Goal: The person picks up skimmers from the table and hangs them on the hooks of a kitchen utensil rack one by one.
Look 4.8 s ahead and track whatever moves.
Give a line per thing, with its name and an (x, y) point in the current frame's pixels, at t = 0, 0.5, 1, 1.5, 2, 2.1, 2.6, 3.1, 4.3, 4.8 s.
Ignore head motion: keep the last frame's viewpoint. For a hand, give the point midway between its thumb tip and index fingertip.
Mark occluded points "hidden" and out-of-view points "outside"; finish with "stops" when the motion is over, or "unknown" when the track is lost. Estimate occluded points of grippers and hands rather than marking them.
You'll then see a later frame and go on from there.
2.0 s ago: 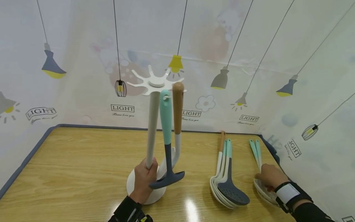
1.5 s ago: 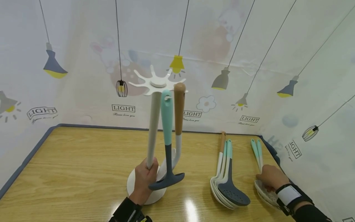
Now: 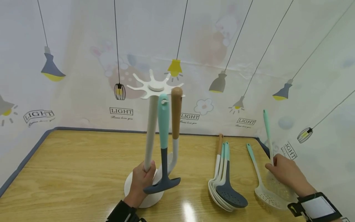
cream skimmer with mint handle: (272, 158) (270, 154) (259, 153) (248, 145) (234, 139) (231, 138) (226, 136) (220, 135) (194, 133) (183, 133)
right hand: (266, 164) (264, 158) (251, 150) (241, 145) (230, 139) (227, 138) (221, 137) (217, 136) (192, 140) (179, 142)

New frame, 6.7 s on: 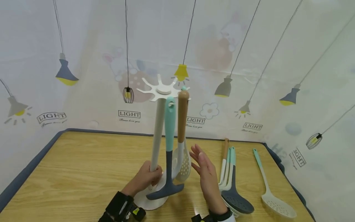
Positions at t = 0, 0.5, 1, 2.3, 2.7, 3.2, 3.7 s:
white utensil rack: (157, 137) (157, 136) (158, 137) (159, 138) (159, 139) (161, 140) (166, 142)
cream skimmer with mint handle: (185, 141) (185, 141) (185, 143) (186, 150) (187, 153) (177, 139) (179, 129)
right hand: (197, 146) (203, 154) (230, 164) (264, 163) (266, 166) (263, 171) (261, 176)

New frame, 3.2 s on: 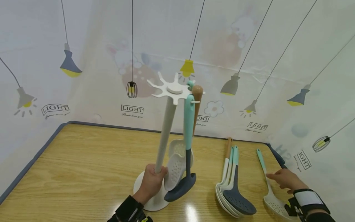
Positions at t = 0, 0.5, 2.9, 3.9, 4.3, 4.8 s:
white utensil rack: (164, 137) (169, 139) (174, 140) stops
cream skimmer with mint handle: (181, 137) (183, 127) (169, 136) stops
cream skimmer with mint handle: (268, 181) (268, 180) hidden hidden hidden (228, 182)

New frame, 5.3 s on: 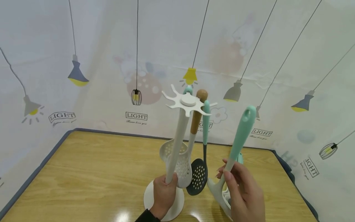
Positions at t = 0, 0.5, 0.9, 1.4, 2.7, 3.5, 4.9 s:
cream skimmer with mint handle: (225, 173) (233, 166) (244, 168) (235, 171) (214, 171) (204, 171) (192, 167)
right hand: (223, 162) (230, 155) (237, 155) (231, 159) (210, 163) (201, 163) (188, 161)

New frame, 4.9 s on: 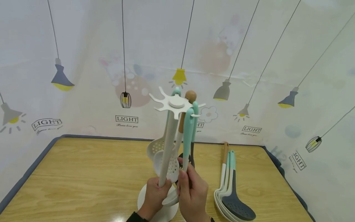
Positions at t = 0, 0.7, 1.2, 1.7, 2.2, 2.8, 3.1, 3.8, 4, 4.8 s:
white utensil rack: (168, 147) (169, 147) (169, 146) (168, 146) (168, 146) (172, 148) (174, 148) (176, 148) (177, 148) (178, 151)
cream skimmer with mint handle: (162, 141) (162, 141) (162, 141) (162, 141) (163, 143) (165, 135) (164, 134) (160, 133) (160, 133) (155, 136)
cream skimmer with mint handle: (185, 168) (187, 168) (190, 165) (190, 162) (189, 162) (194, 161) (197, 159) (200, 153) stops
left hand: (169, 183) (169, 186) (166, 190) (167, 190) (169, 189) (171, 189) (174, 188) (176, 186) (176, 185) (176, 188)
right hand: (180, 162) (182, 165) (189, 163) (225, 156) (233, 169) (229, 174) (229, 174) (229, 175) stops

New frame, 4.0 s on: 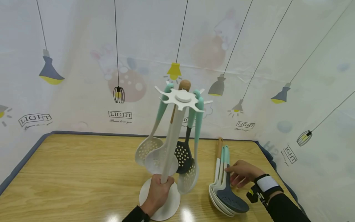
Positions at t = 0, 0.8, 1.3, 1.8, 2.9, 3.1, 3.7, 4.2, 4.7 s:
dark grey skimmer with mint handle: (228, 180) (228, 180) (229, 179) (237, 175) (242, 160) (244, 157) (246, 152) (248, 155) (243, 162)
right hand: (225, 169) (226, 171) (227, 173) (234, 165) (240, 144) (241, 141) (245, 135) (243, 142) (238, 153)

